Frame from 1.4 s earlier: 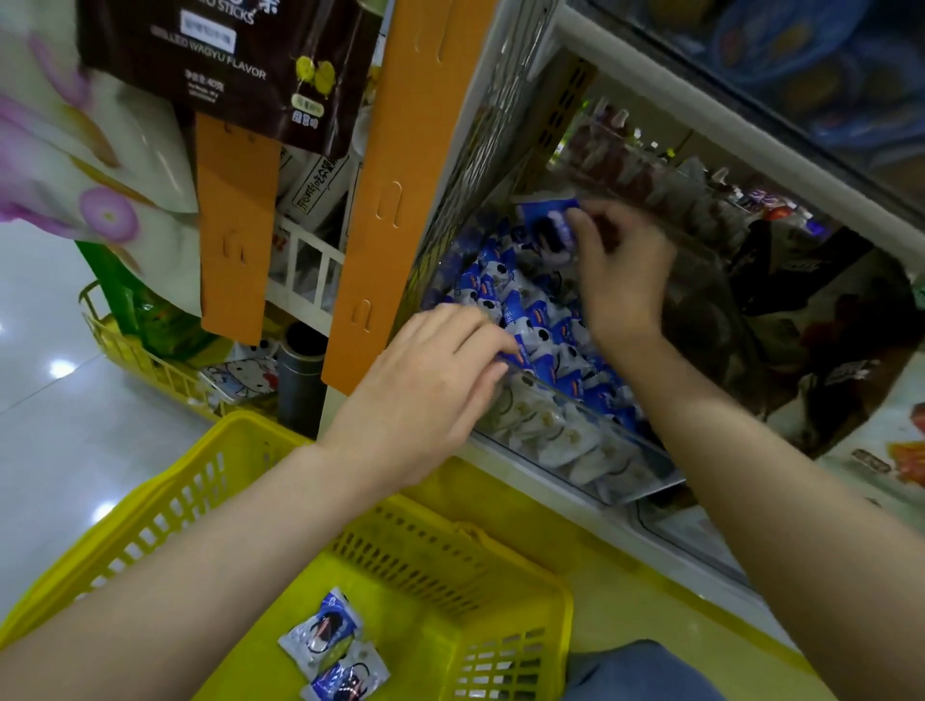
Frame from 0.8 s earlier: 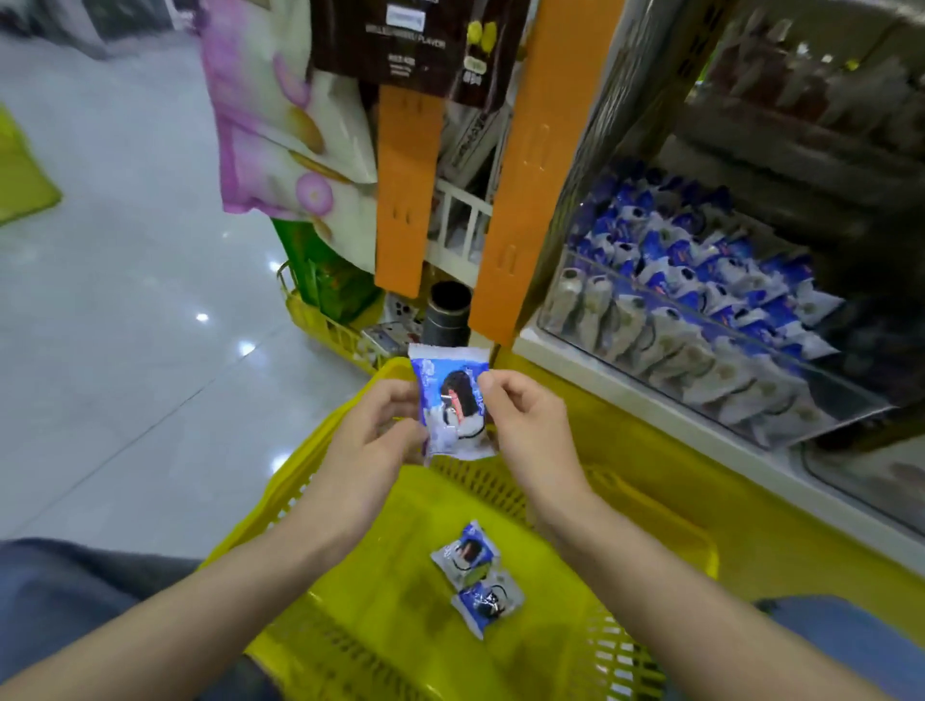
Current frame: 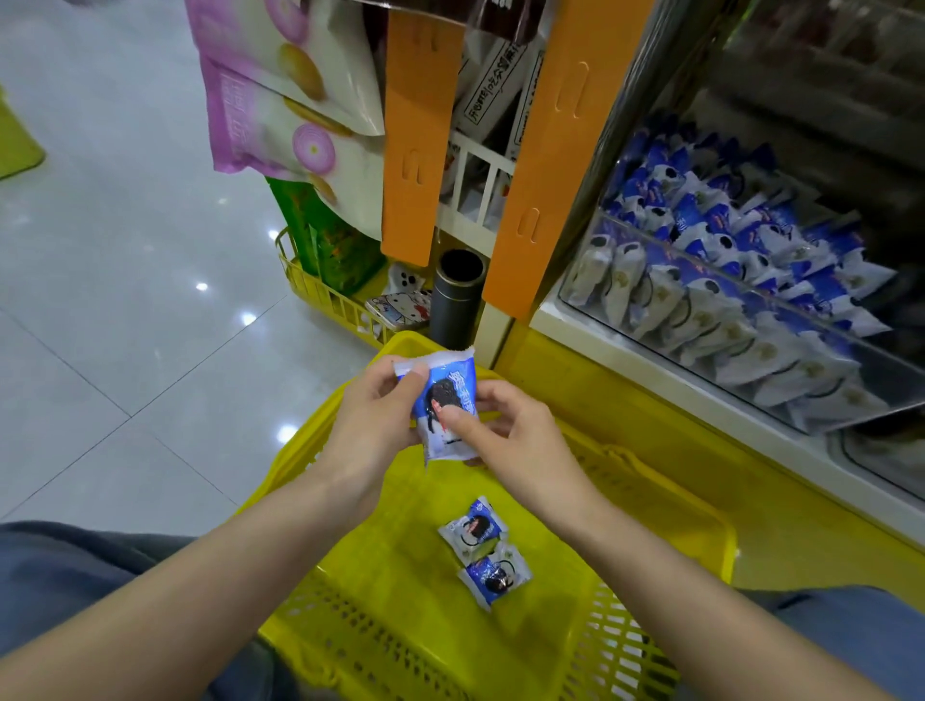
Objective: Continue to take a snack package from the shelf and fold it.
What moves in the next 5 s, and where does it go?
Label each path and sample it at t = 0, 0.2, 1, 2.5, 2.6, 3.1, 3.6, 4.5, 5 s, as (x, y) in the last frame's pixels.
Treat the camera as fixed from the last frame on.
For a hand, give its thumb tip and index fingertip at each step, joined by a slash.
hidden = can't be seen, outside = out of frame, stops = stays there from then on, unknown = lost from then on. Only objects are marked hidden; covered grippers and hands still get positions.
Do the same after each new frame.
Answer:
small blue and white cookie packet: (444, 403) (478, 382) (442, 394) (456, 411) (453, 403) (509, 365) (617, 311) (864, 162) (820, 171)
left hand: (425, 364)/(441, 369) (458, 375)/(449, 376) (435, 376)/(444, 362) (441, 373)/(437, 411) (426, 365)/(434, 406) (515, 398)/(521, 364) (600, 362)/(627, 273) (713, 254)/(675, 273) (716, 254)/(673, 277)
right hand: (436, 405)/(444, 390) (463, 395)/(488, 370) (455, 395)/(452, 379) (444, 407)/(470, 400) (437, 419)/(465, 382) (499, 377)/(493, 358) (625, 330)/(621, 302) (889, 175)/(900, 181) (826, 179)/(837, 171)

